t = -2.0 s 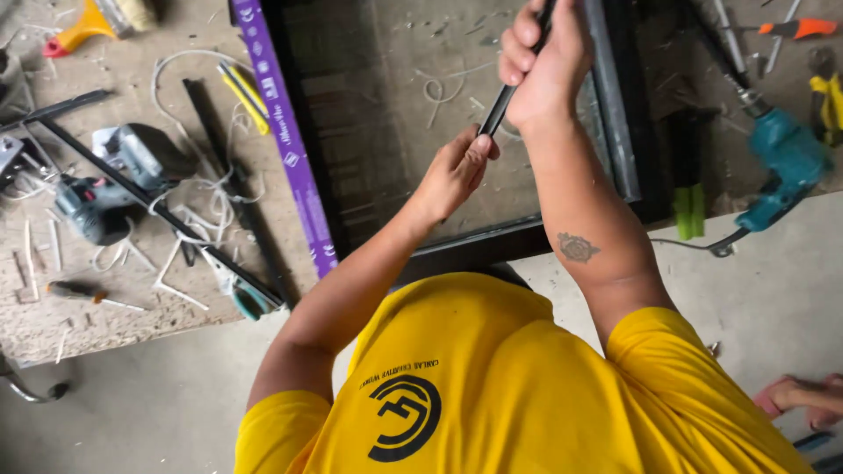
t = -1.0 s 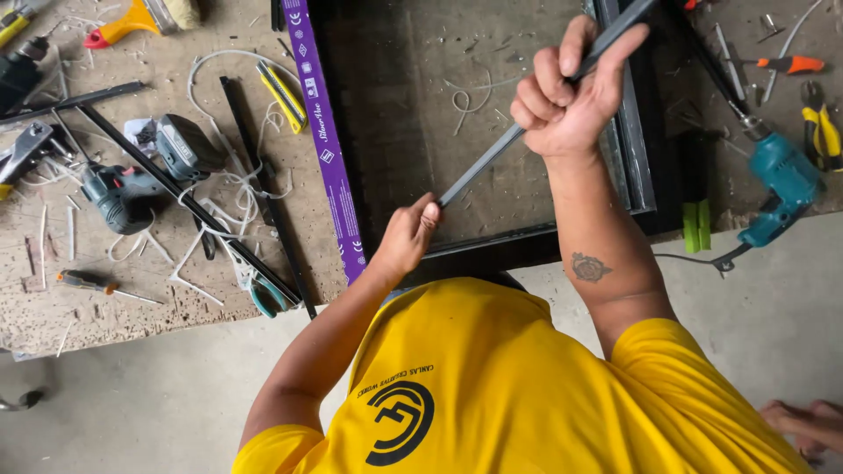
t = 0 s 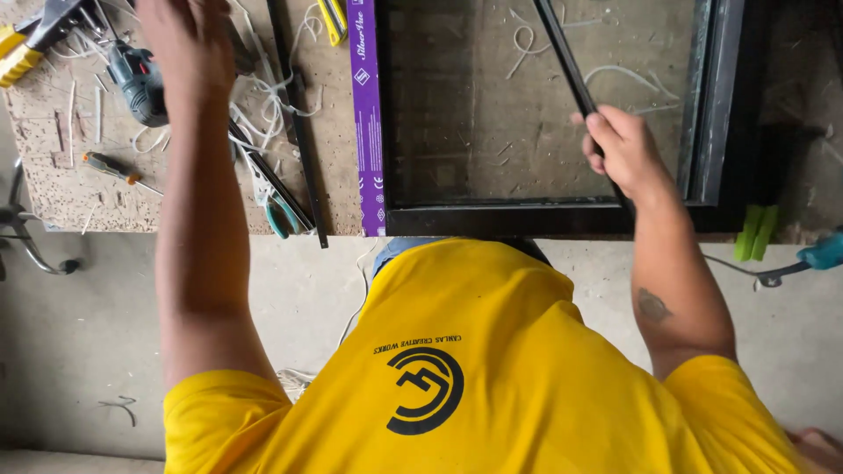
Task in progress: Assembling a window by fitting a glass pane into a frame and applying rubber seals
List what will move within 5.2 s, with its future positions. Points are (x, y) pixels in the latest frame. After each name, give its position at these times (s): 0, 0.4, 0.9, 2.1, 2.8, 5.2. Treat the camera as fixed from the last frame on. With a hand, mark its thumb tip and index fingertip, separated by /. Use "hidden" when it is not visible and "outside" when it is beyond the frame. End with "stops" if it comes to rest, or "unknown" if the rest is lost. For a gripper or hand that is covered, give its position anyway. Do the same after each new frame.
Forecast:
black glazing strip: (580, 92) (488, 93) (424, 88) (399, 119) (406, 155) outside
left hand: outside/(243, 18) (329, 53)/(345, 53) (406, 111)/(404, 104) (392, 166)/(404, 157) (402, 152)/(390, 146) (374, 48)/(367, 45)
right hand: (590, 120)/(571, 124) (487, 94)/(476, 93) (419, 83)/(417, 89) (413, 88)/(421, 100) (416, 193)/(419, 200) outside

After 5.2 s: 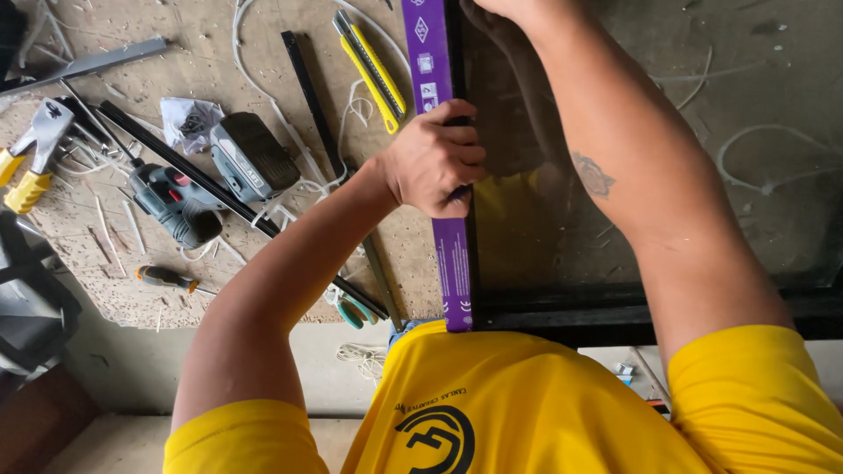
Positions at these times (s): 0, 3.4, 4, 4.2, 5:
black glazing strip: (336, 165) hidden (404, 58) (395, 45) (398, 86)
left hand: (473, 188)/(462, 183) (325, 405)/(341, 374) (301, 402)/(317, 369) (296, 385)/(301, 339) (356, 373)/(378, 356)

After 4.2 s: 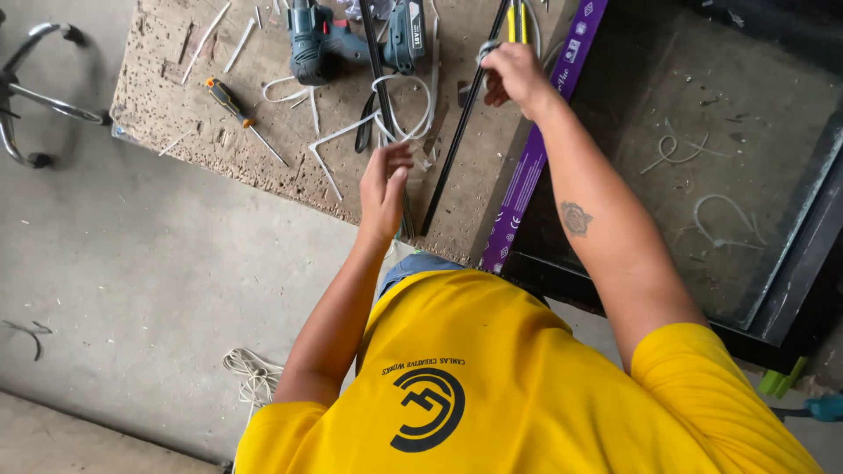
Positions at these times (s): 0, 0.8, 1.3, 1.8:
black glazing strip: (479, 76) (474, 109) (484, 83) (411, 97)
left hand: (403, 169)/(410, 149) (450, 192)/(456, 204) (430, 181)/(420, 182) (418, 106)/(445, 131)
right hand: (487, 63)/(486, 73) outside outside/(522, 23) (498, 88)/(513, 51)

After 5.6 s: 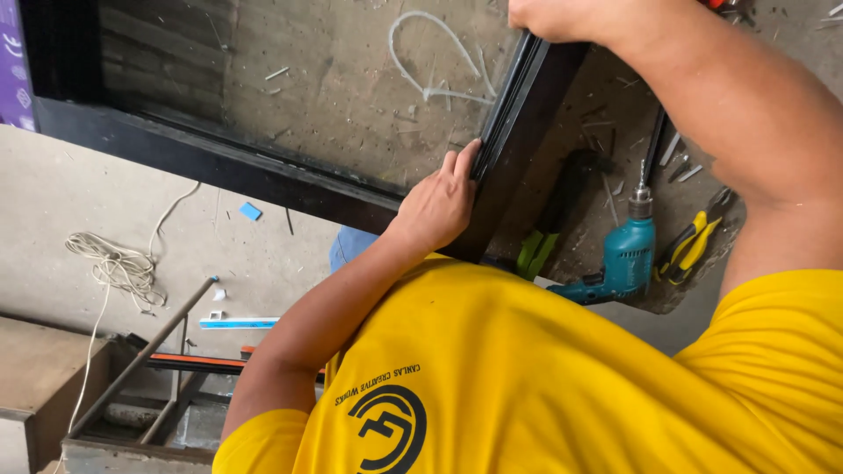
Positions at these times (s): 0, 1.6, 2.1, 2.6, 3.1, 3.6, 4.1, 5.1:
black glazing strip: (514, 86) outside outside (534, 11) (490, 120) (468, 86) stops
left hand: (472, 185)/(475, 142) (555, 121)/(512, 60) (547, 124)/(506, 58) (518, 131)/(500, 81) (417, 213)/(400, 213) (338, 201)/(334, 167) outside outside

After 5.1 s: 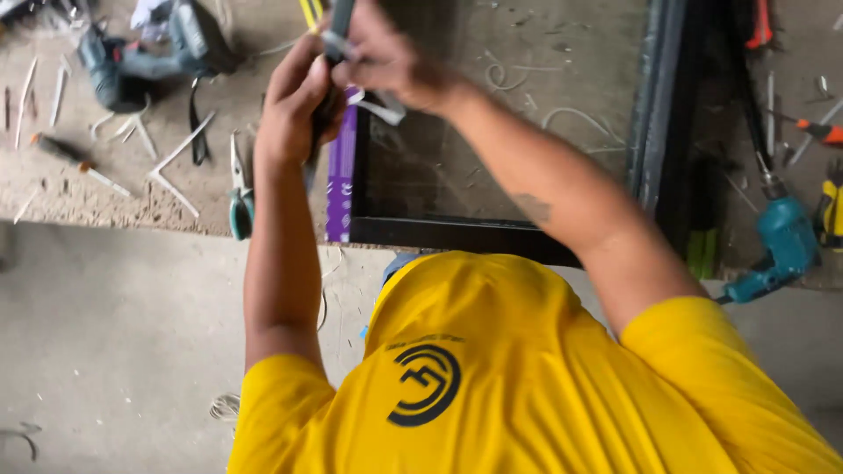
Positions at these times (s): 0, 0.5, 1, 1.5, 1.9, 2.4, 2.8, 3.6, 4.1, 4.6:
black glazing strip: (336, 39) (361, 147) (162, 111) outside (328, 8) (385, 31) (460, 53) (422, 21) (383, 48) (405, 21)
tangled white plastic tie: (369, 95) (326, 184) (297, 162) (265, 138) (236, 117) stops
left hand: (326, 63)/(345, 32) (319, 225)/(316, 190) (155, 192)/(172, 196) (24, 152)/(74, 145) (309, 88)/(324, 104) (359, 115)/(357, 106) (406, 138)/(386, 139) (301, 13)/(324, 52) outside unknown
right hand: (341, 70)/(320, 27) (363, 166)/(388, 170) unknown

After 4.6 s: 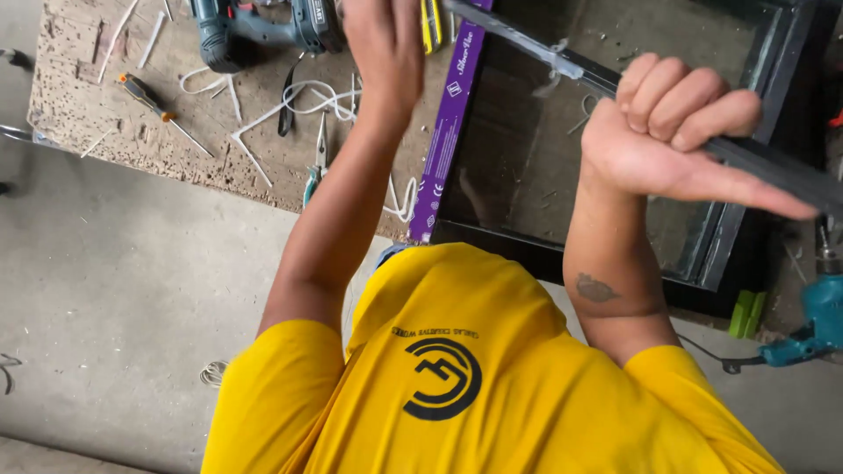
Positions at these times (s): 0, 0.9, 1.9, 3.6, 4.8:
black glazing strip: (645, 105) (420, 81) outside (673, 62) hidden
right hand: (786, 231)/(685, 143) (589, 307)/(598, 279) outside unknown

